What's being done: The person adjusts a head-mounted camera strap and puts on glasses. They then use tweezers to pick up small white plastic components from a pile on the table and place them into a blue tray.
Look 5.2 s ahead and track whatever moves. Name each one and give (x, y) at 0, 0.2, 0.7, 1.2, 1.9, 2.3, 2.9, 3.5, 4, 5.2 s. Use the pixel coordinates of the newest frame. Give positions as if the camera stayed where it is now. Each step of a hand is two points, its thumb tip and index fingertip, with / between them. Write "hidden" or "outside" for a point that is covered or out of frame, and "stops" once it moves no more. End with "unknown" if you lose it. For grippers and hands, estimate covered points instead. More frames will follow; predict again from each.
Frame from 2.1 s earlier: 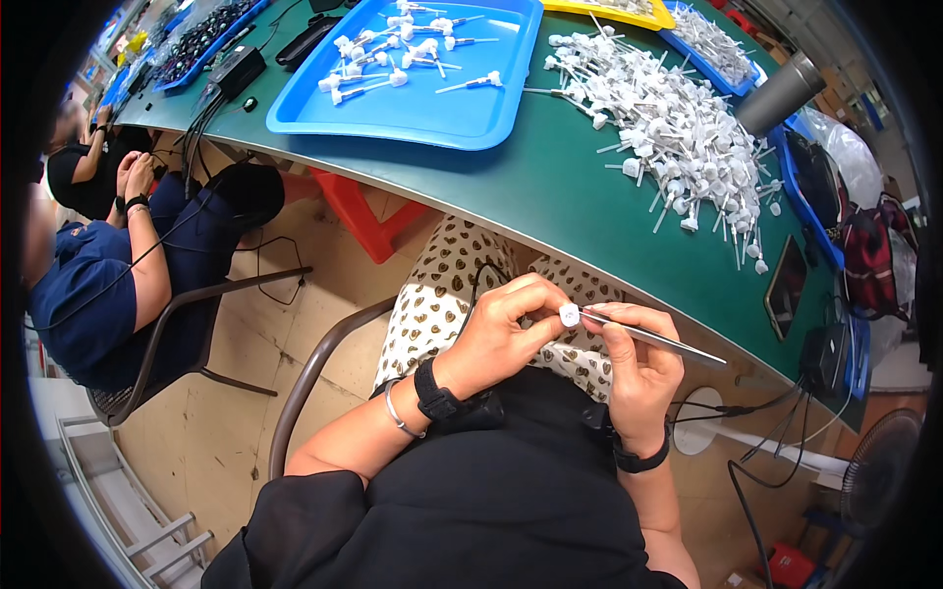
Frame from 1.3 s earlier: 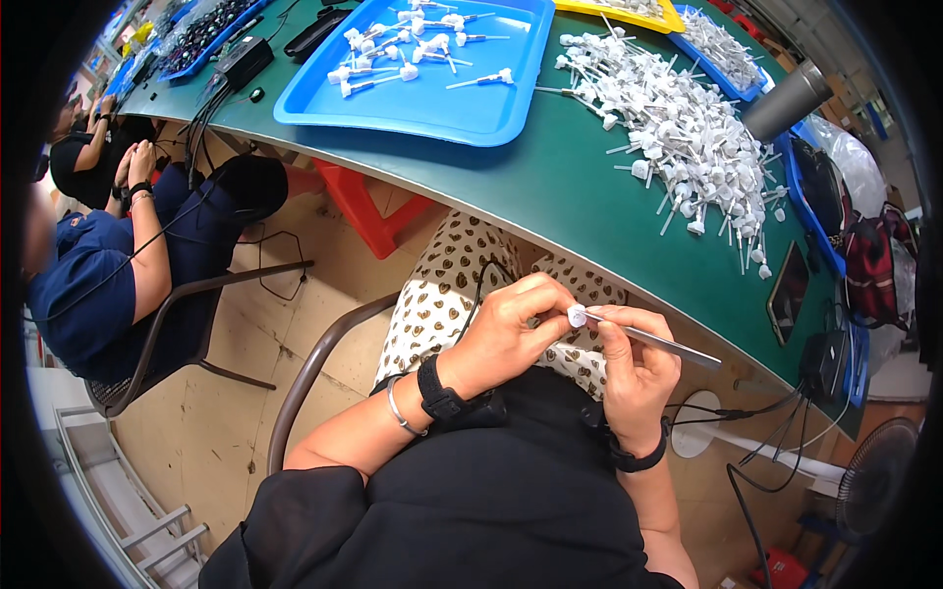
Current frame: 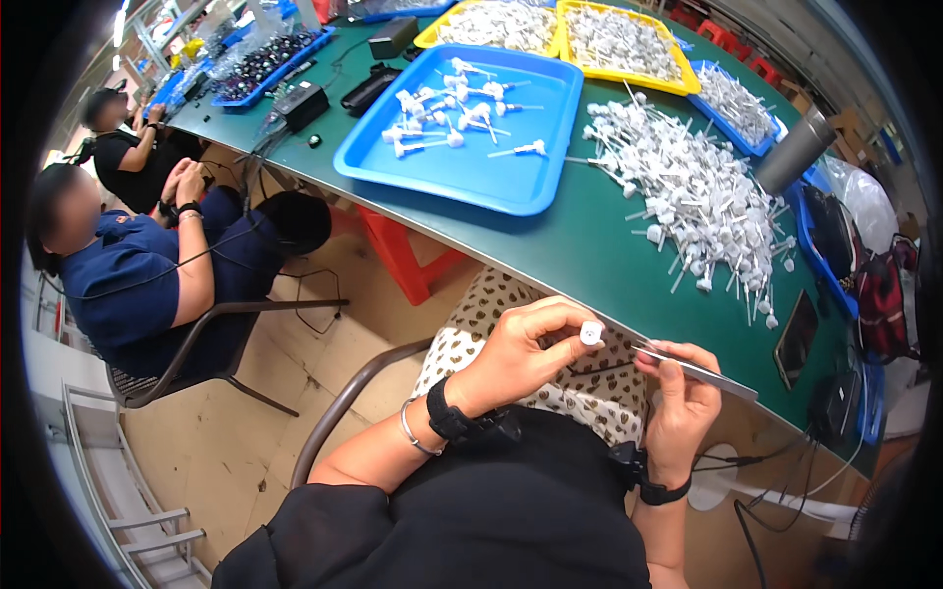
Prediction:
metal tweezers: (695, 371) (724, 369) (746, 360) (760, 347) (698, 361) (673, 378) (672, 385) (674, 381) (674, 380) (662, 391)
white plastic component with stem: (591, 333) (559, 194) (531, 168) stops
white plastic component with stem: hidden hidden hidden hidden (617, 330) (597, 347) (597, 355) stops
left hand: (589, 336)/(596, 324) (556, 199)/(555, 188) (602, 190)/(604, 188) (615, 156)/(618, 153) (616, 343)/(625, 326) (595, 354)/(601, 346) (597, 360)/(593, 352) stops
right hand: (668, 360)/(673, 345) (697, 355)/(699, 340) (730, 345)/(724, 334) (747, 335)/(736, 320) (690, 356)/(681, 344) (647, 370)/(651, 352) (635, 372)/(638, 359) (634, 366)/(635, 356) (635, 366)/(636, 356) (613, 369)/(623, 360)

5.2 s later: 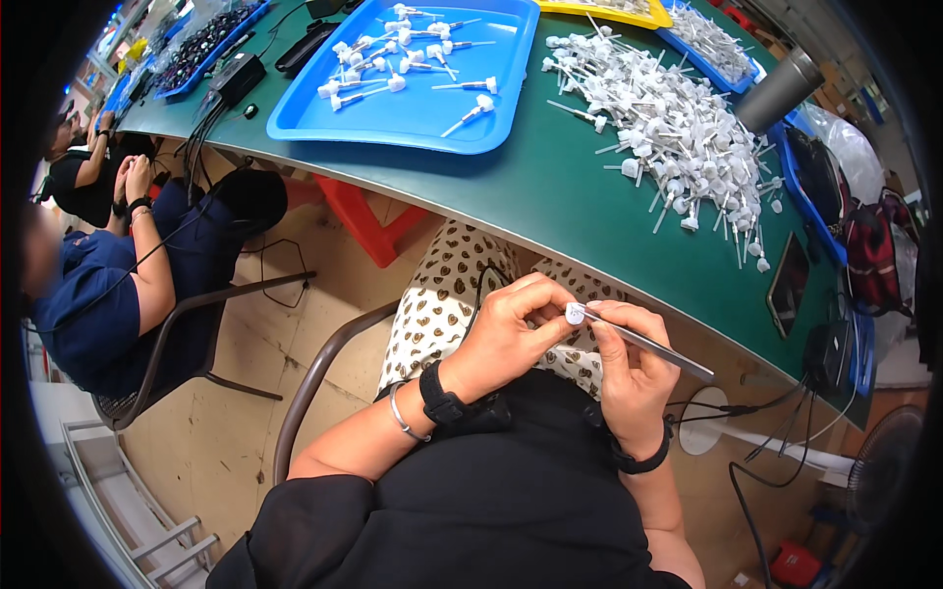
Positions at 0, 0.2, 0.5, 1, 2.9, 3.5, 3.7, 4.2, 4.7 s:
metal tweezers: (651, 346) (649, 346) (659, 334) (660, 333) (674, 264) (656, 234) (657, 233) (654, 230) (653, 238)
white plastic component with stem: (575, 312) (575, 313) (578, 313) (579, 316) (538, 243) (531, 234) stops
left hand: (576, 320)/(573, 311) (576, 319)/(573, 311) (579, 323)/(574, 316) (579, 323)/(575, 315) (543, 260)/(541, 254) (537, 249)/(545, 245) (535, 252)/(545, 246) (538, 254)/(549, 247) (540, 259)/(550, 252)
right hand: (594, 324)/(604, 313) (595, 323)/(603, 315) (610, 319)/(612, 310) (613, 319)/(614, 308) (647, 255)/(632, 241) (639, 231)/(626, 212) (639, 235)/(626, 218) (634, 228)/(619, 217) (630, 239)/(617, 226)

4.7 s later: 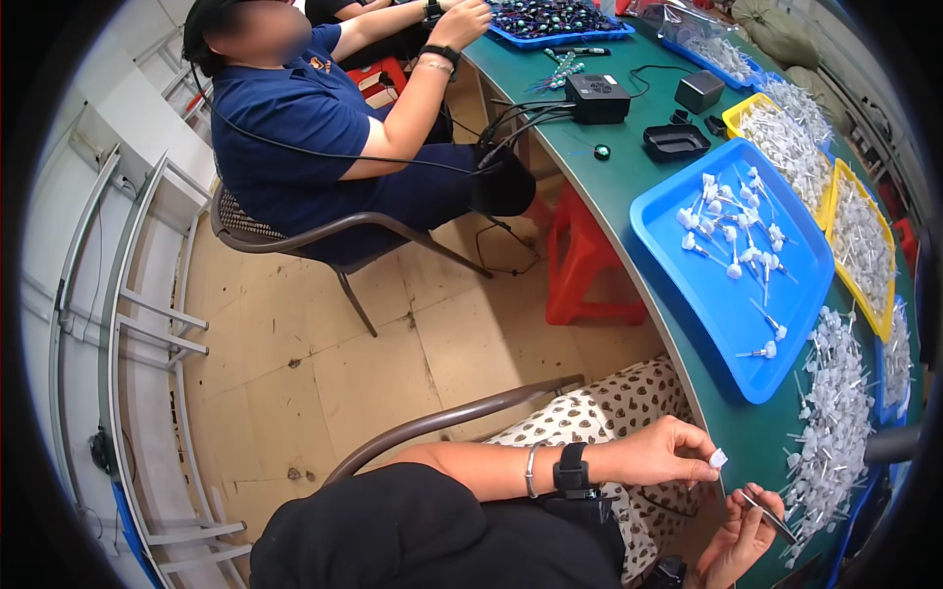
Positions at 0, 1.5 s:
metal tweezers: (768, 515) (749, 561)
white plastic component with stem: (718, 458) (723, 512)
left hand: (708, 477)/(714, 474) (710, 517)/(719, 510)
right hand: (758, 507)/(759, 492) (744, 549)/(752, 534)

